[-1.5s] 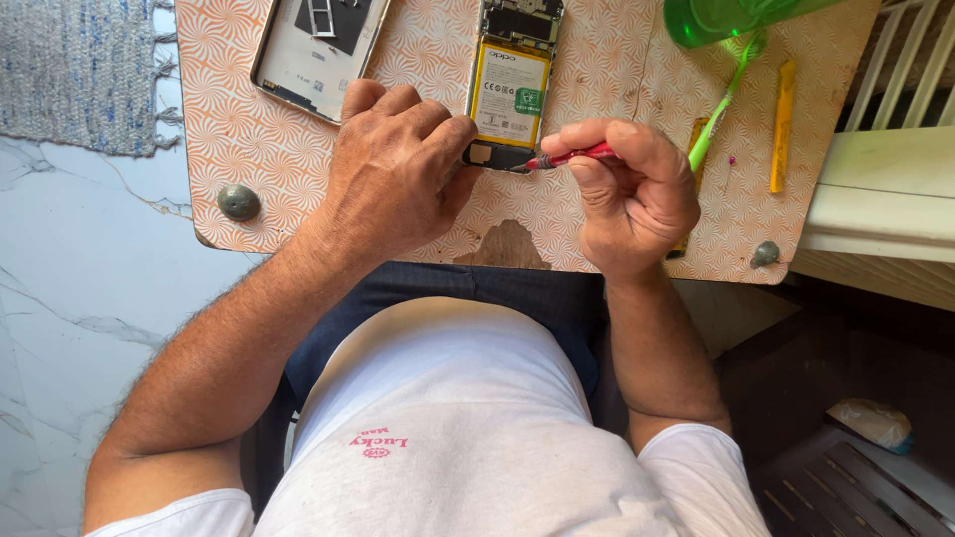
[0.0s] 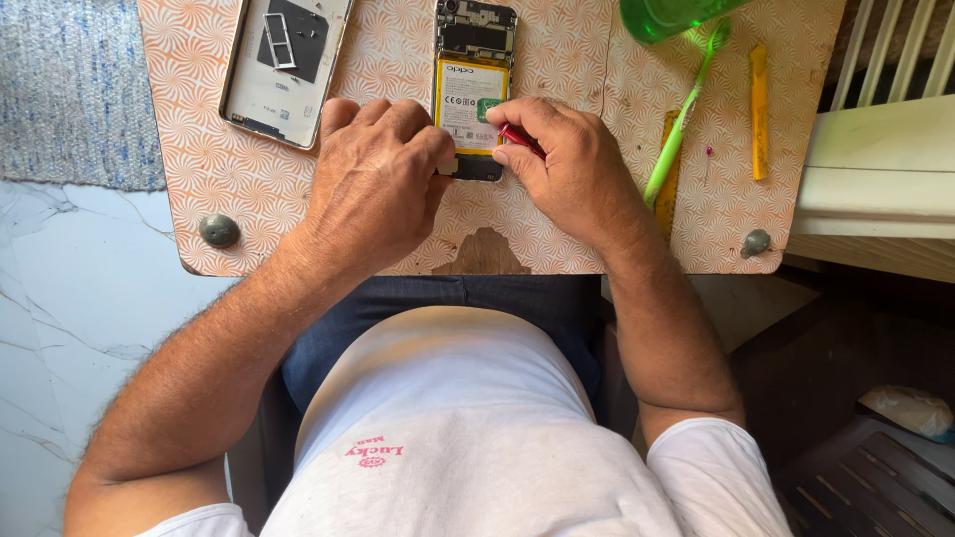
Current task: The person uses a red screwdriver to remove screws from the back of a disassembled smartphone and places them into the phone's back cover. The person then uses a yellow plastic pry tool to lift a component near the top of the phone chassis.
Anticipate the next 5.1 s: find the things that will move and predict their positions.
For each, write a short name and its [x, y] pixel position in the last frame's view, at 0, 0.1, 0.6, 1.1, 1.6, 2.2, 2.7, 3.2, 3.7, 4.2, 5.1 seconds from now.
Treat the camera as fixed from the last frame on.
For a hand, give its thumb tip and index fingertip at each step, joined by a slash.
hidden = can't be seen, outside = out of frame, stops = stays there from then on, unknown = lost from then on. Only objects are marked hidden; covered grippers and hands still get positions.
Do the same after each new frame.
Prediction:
red screwdriver: [516, 136] [517, 136] [515, 136] [516, 136] [520, 167] [516, 169] [526, 169] [550, 150] [546, 147] [501, 117] [292, 5]
opened smartphone chassis with battery: [473, 90] [473, 90] [474, 91] [473, 93] [473, 94] [471, 95] [470, 95] [469, 90] [468, 84] [440, 90] [440, 90]
black speaker module: [475, 169] [476, 169] [477, 169] [477, 169] [476, 167] [474, 168] [476, 168] [466, 155] [284, 19] [288, 57] [269, 24]
left hand: [446, 177]/[439, 160] [443, 174]/[438, 157] [439, 168]/[445, 142] [441, 178]/[439, 142] [437, 169]/[435, 151] [453, 179]/[450, 155] [450, 165]/[445, 161] [428, 143]/[435, 147] [249, 29]/[243, 24] [279, 87]/[273, 68] [237, 78]/[226, 44]
right hand: [493, 151]/[494, 115] [495, 150]/[496, 114] [493, 150]/[495, 111] [492, 151]/[494, 113] [491, 189]/[500, 148] [486, 188]/[498, 159] [492, 184]/[500, 159] [499, 170]/[501, 138] [492, 166]/[496, 133] [442, 109]/[440, 117] [239, 18]/outside

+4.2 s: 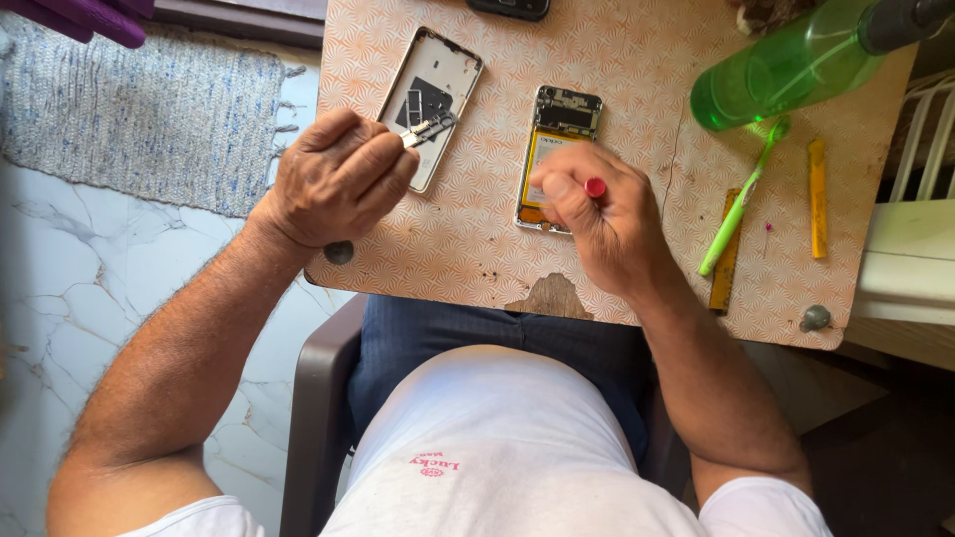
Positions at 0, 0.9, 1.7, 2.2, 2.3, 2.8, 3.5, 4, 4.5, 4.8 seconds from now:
red screwdriver: [595, 189] [460, 102] [501, 97] [520, 88] [520, 86] [516, 81] [567, 68] [654, 197] [632, 135] [612, 125]
black speaker module: [427, 131] [403, 105] [390, 60] [388, 62] [390, 61] [392, 54] [413, 41] [413, 85] stops
left hand: [425, 153]/[424, 140] [395, 145]/[397, 121] [385, 64]/[374, 48] [369, 67]/[369, 48] [371, 68]/[368, 49] [379, 57]/[370, 43] [404, 34]/[403, 27] [471, 192]/[461, 183] [529, 232]/[529, 212] [519, 243]/[518, 227]
right hand: [550, 180]/[542, 185] [423, 108]/[456, 83] [481, 101]/[509, 74] [497, 87]/[532, 64] [499, 86]/[531, 63] [490, 73]/[522, 52] [548, 51]/[586, 37] [643, 209]/[660, 192] [598, 153]/[616, 123] [577, 148]/[592, 107]

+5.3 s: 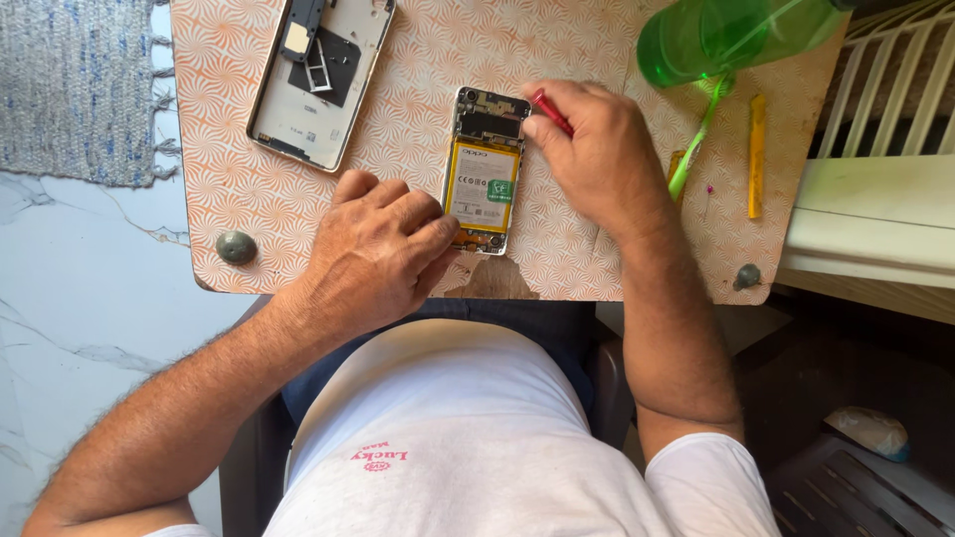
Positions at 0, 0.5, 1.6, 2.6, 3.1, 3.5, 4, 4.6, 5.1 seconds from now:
red screwdriver: [551, 112] [553, 108] [545, 125] [552, 131] [559, 169] [559, 169] [559, 169] [675, 173] [662, 122]
opened smartphone chassis with battery: [483, 172] [483, 171] [478, 177] [488, 199] [483, 195] [487, 191] [496, 179] [493, 178] [490, 194]
yellow utility knife: [755, 157] [755, 157] [755, 157] [755, 157] [755, 157] [742, 152] [620, 170] [693, 152] [636, 173]
phone back cover: [321, 78] [337, 35] [301, 85] stops
left hand: [456, 254]/[453, 227] [386, 121]/outside [440, 265]/[437, 192] [479, 269]/[452, 182] [494, 233]/[449, 127] [493, 234]/[459, 125] [499, 225]/[462, 111] [488, 229]/[449, 151] [492, 200]/[467, 169]
right hand: [526, 122]/[530, 85] [514, 129]/[525, 85] [518, 136]/[524, 100] [531, 142]/[562, 115] [650, 179]/[673, 155] [736, 181]/[757, 160] [605, 197]/[632, 165] [664, 171]/[700, 154] [629, 199]/[617, 184]

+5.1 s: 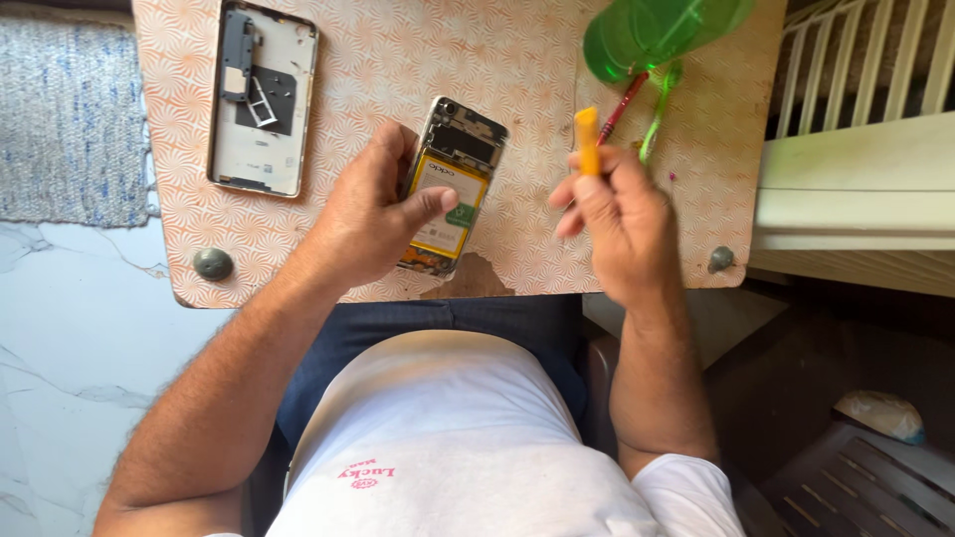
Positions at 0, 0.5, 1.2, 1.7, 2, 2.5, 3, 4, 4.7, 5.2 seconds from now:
red screwdriver: [621, 107] [621, 107] [621, 107] [621, 107] [621, 107] [621, 107] [621, 99] [549, 132] [535, 87] [539, 98]
opened smartphone chassis with battery: [451, 188] [426, 179] [439, 186] [433, 181] [433, 182] [437, 202] [446, 206] [442, 191] [437, 178] [437, 174]
yellow utility knife: [588, 154] [529, 162] [539, 164] [538, 196] [541, 196] [696, 146] [684, 138] [654, 117] stops
left hand: [454, 193]/[428, 167] [417, 176]/[420, 143] [425, 188]/[437, 154] [422, 182]/[434, 150] [421, 180]/[433, 149] [434, 194]/[441, 174] [436, 195]/[444, 167] [440, 187]/[398, 156] [433, 202]/[412, 146] [431, 198]/[413, 142]
right hand: [586, 181]/[573, 168] [532, 190]/[519, 164] [545, 190]/[532, 184] [545, 208]/[536, 213] [541, 197]/[531, 198] [687, 159]/[726, 130] [605, 105]/[630, 81] [539, 138]/[557, 127] [523, 102]/[582, 62] [524, 110]/[582, 69]

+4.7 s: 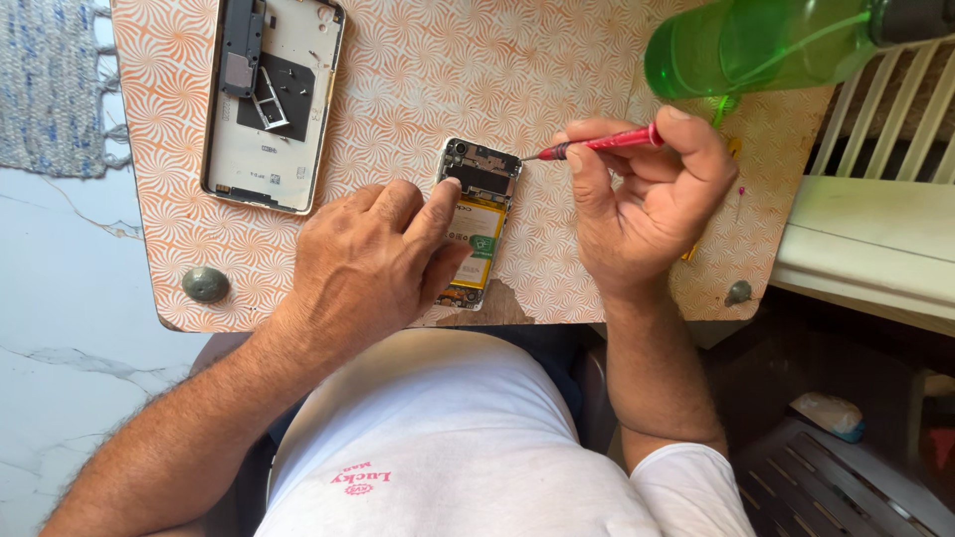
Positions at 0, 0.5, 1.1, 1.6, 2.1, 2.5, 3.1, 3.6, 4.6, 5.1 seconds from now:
red screwdriver: [597, 143] [596, 148] [581, 154] [568, 158] [568, 164] [561, 167] [551, 163] [563, 163] [553, 171] [560, 175]
right hand: [580, 157]/[659, 132] [578, 161]/[656, 137] [561, 162]/[615, 136] [571, 177]/[597, 163] [569, 183]/[585, 163] [565, 188]/[579, 168] [569, 172]/[583, 155] [575, 170]/[589, 152] [564, 180]/[581, 163] [565, 188]/[584, 161]

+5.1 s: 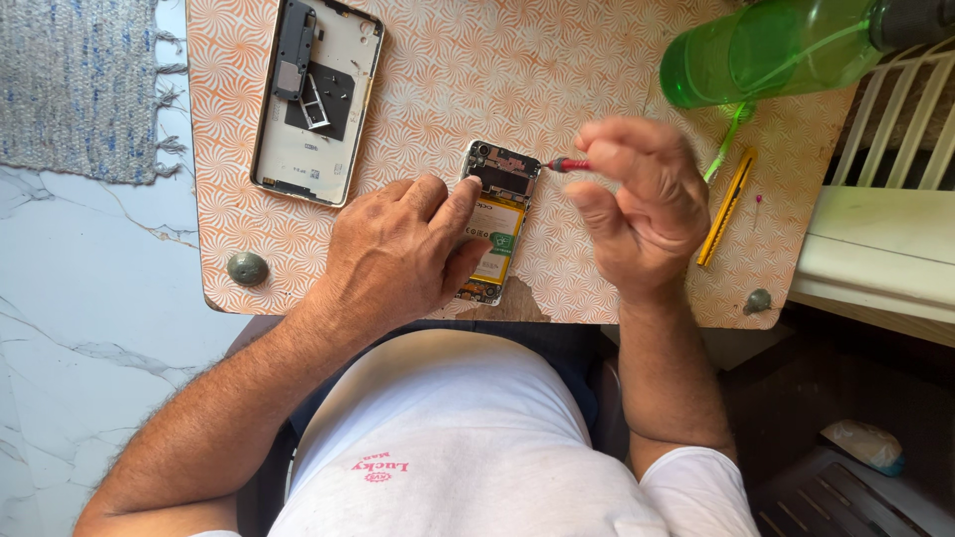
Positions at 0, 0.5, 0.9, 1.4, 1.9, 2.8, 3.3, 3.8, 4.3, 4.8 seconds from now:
red screwdriver: [576, 164] [579, 166] [586, 161] [636, 181] [655, 208] [643, 208] [630, 198] [623, 194] [595, 182] [595, 167]
opened smartphone chassis with battery: [491, 222] [492, 223] [491, 226] [501, 284] [501, 284] [501, 284] [501, 284] [501, 284] [501, 284] [482, 228]
left hand: [483, 245]/[468, 184] [484, 245]/[468, 184] [486, 245]/[471, 185] [530, 200]/[541, 181] [544, 162]/[555, 156] [526, 144]/[540, 103] [293, 149]/[286, 109] [289, 153]/[293, 128] [410, 211]/[410, 185] [476, 237]/[474, 201]
right hand: [581, 182]/[599, 153] [570, 189]/[596, 157] [594, 168]/[613, 145] [635, 188]/[677, 159] [654, 212]/[697, 191] [649, 201]/[690, 181] [630, 199]/[668, 180] [624, 194]/[665, 176] [596, 187]/[647, 158] [593, 171]/[646, 151]

